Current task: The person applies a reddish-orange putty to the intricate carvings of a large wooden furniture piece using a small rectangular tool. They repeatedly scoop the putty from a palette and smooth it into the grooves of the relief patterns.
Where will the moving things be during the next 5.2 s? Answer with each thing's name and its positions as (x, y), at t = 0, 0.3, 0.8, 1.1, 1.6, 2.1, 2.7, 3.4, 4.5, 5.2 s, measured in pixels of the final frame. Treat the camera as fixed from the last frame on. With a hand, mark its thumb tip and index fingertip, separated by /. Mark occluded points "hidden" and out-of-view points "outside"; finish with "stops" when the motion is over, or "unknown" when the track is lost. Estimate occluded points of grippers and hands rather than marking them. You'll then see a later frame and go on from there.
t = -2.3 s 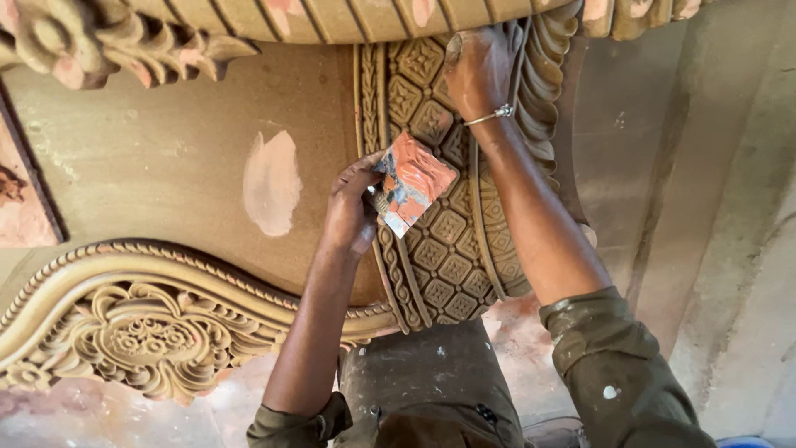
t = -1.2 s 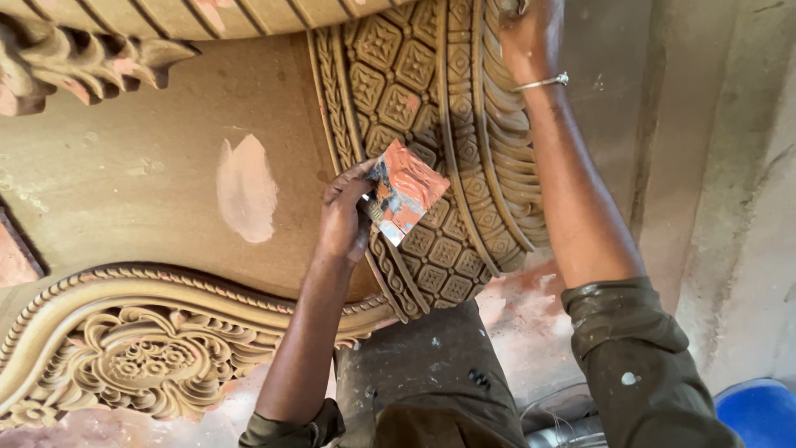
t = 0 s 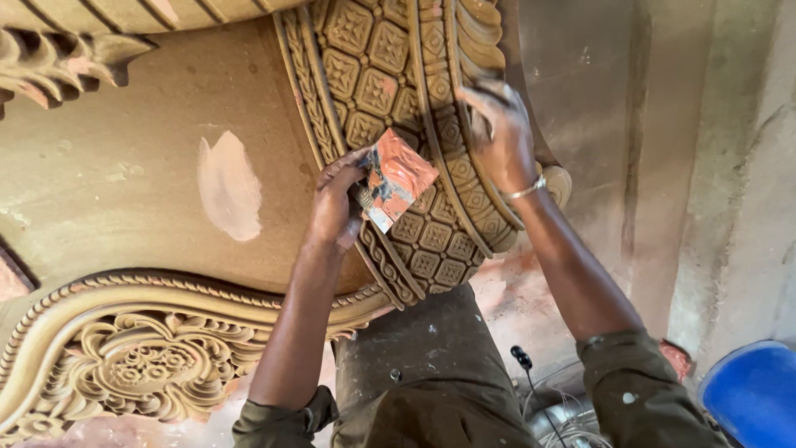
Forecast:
metal putty scraper with orange putty: (394, 180) (393, 203) (396, 220) (423, 256) (452, 294) (439, 304) (436, 306) (420, 314) (460, 319) (450, 328)
left hand: (358, 172)/(375, 150) (358, 194)/(375, 173) (367, 212)/(383, 192) (400, 238)/(417, 223) (433, 277)/(447, 269) (417, 292)/(433, 278) (411, 295)/(425, 282) (397, 305)/(410, 291) (440, 307)/(454, 295) (429, 314)/(441, 306)
right hand: (479, 108)/(460, 87) (468, 150)/(456, 112) (470, 142)/(457, 106) (477, 249)/(446, 232) (509, 311)/(485, 313) (483, 206)/(478, 187) (479, 211)/(466, 196) (449, 227)/(421, 212) (526, 268)/(509, 242) (503, 343)/(479, 338)

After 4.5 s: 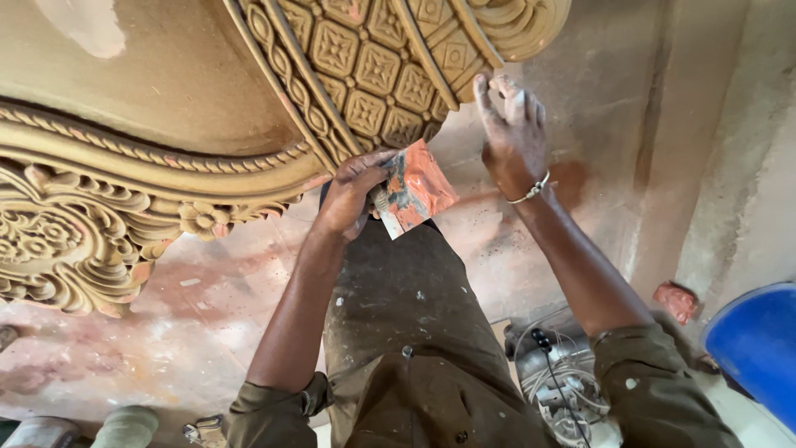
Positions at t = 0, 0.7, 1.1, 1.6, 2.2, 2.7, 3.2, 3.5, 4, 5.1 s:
metal putty scraper with orange putty: (413, 189) (402, 205) (351, 201) (331, 229) (336, 223) (328, 245) (249, 418) outside (411, 407) (416, 289)
left hand: (386, 173)/(405, 158) (375, 184)/(391, 176) (319, 193)/(328, 186) (299, 218)/(315, 198) (305, 214)/(318, 190) (291, 230)/(310, 217) (189, 413)/(225, 385) outside/(287, 440) (383, 409)/(417, 388) (385, 300)/(400, 274)
right hand: (502, 123)/(479, 80) (460, 206)/(425, 194) (403, 156)/(385, 135) (383, 135)/(353, 104) (389, 125)/(357, 101) (354, 206)/(328, 174) outside outside outside (464, 177)/(443, 169)

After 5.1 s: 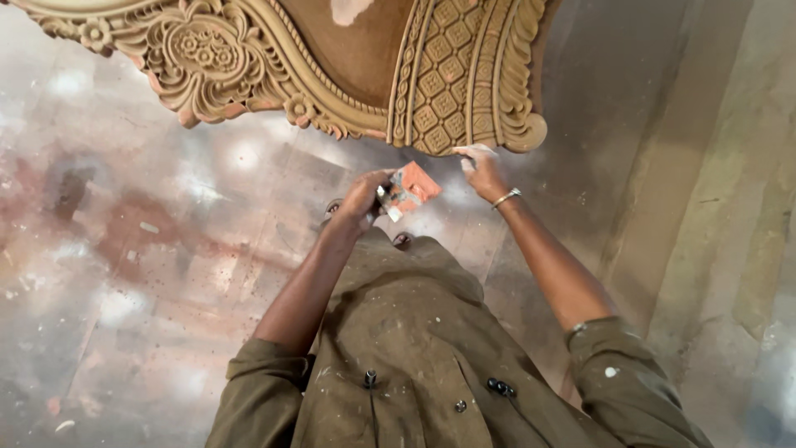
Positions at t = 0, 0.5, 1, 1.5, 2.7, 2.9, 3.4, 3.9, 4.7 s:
metal putty scraper with orange putty: (407, 190) (397, 172) (417, 167) (469, 204) (482, 199) (483, 203) (486, 201) stops
left hand: (388, 180)/(404, 175) (375, 163)/(393, 157) (399, 152)/(416, 153) (461, 178)/(473, 181) (467, 181)/(478, 181) (468, 185)/(479, 185) (471, 184)/(483, 184) stops
right hand: (464, 159)/(456, 148) (445, 163)/(436, 150) (461, 167)/(445, 146) (537, 211)/(507, 183) (533, 161)/(521, 144) (527, 158)/(515, 141) (539, 162)/(534, 144) (536, 171)/(535, 146) (561, 132)/(552, 120)

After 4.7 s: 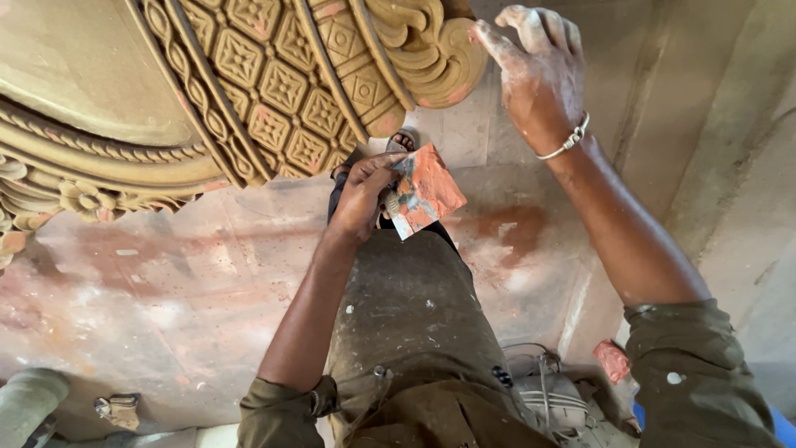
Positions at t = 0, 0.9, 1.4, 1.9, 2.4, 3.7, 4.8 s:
metal putty scraper with orange putty: (423, 192) (417, 186) (395, 149) (367, 141) (384, 142) (432, 266) (309, 204)
left hand: (394, 171)/(410, 160) (396, 163)/(420, 148) (372, 123)/(392, 119) (336, 118)/(359, 107) (351, 128)/(368, 112) (379, 230)/(409, 225) (223, 196)/(238, 173)
right hand: (508, 56)/(484, 35) (470, 185)/(447, 150) (465, 140)/(425, 131) (418, 19)/outside (420, 40)/(388, 24) (512, 349)/(411, 359) outside

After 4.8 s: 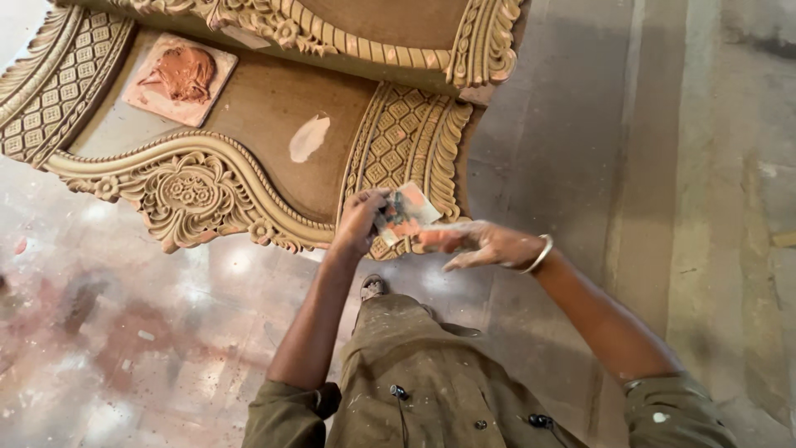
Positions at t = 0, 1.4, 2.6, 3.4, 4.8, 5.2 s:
metal putty scraper with orange putty: (405, 213) (443, 227) (443, 166) (440, 166) (433, 209) (433, 208)
left hand: (385, 197)/(392, 194) (431, 196)/(448, 199) (428, 155)/(438, 152) (424, 160)/(430, 157) (418, 200)/(426, 197) (416, 197)/(425, 194)
right hand: (452, 266)/(421, 228) (475, 246)/(467, 188) (461, 127)/(452, 119) (467, 135)/(453, 135) (453, 161)/(439, 152) (456, 161)/(441, 154)

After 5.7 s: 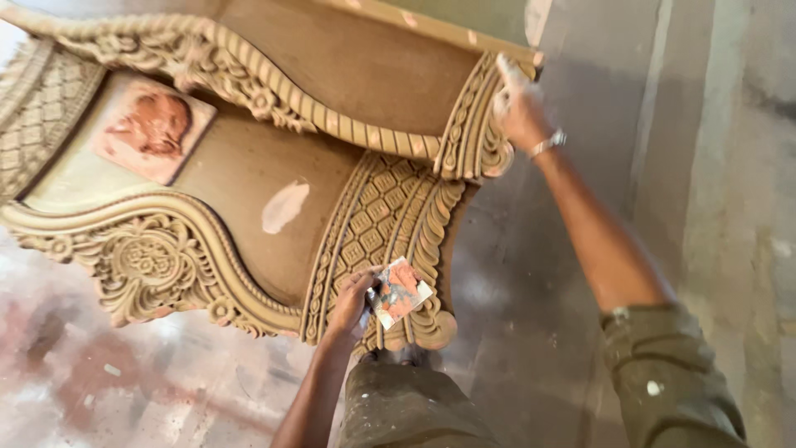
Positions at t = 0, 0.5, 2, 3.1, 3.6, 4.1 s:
metal putty scraper with orange putty: (398, 292) (364, 282) (342, 287) (424, 307) (416, 303) (417, 300)
left hand: (375, 275)/(387, 268) (340, 269)/(354, 260) (328, 267)/(346, 257) (406, 290)/(419, 280) stops
right hand: (497, 97)/(499, 58) (492, 92)/(499, 69) (401, 240)/(387, 201) (479, 291)/(431, 297) (471, 295)/(436, 282) (473, 296)/(441, 274)

